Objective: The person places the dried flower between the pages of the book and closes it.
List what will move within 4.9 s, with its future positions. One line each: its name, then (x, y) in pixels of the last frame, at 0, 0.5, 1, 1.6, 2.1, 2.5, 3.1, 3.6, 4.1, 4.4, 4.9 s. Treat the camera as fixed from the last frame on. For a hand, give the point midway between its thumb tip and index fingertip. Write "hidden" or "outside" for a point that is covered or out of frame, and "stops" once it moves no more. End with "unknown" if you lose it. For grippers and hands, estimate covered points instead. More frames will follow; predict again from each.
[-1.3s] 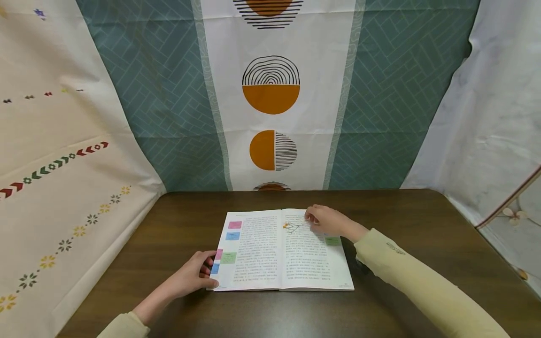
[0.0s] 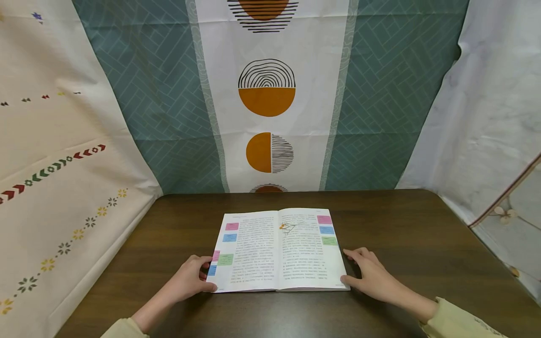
left hand: (212, 276) (213, 275) (213, 274) (214, 272) (215, 272) (215, 270) (215, 267) (215, 266) (216, 265) (215, 260) (219, 250)

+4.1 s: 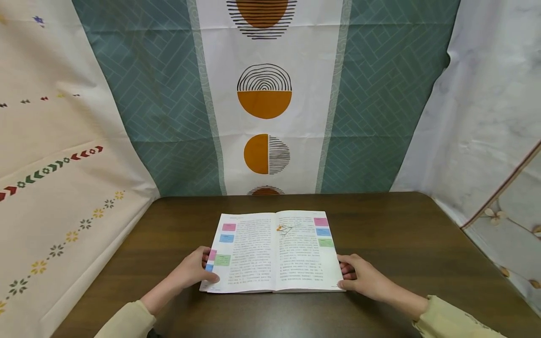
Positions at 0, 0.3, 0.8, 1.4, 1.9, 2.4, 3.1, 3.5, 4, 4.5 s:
illustrated paperback book: (275, 253) (274, 253) (275, 252) (276, 251) (282, 249) (296, 248) (301, 248) (304, 250) (308, 250) (307, 253)
left hand: (213, 266) (212, 262) (216, 251) (224, 239) (236, 222) (261, 214) (294, 201) (316, 213) (328, 228) (330, 235)

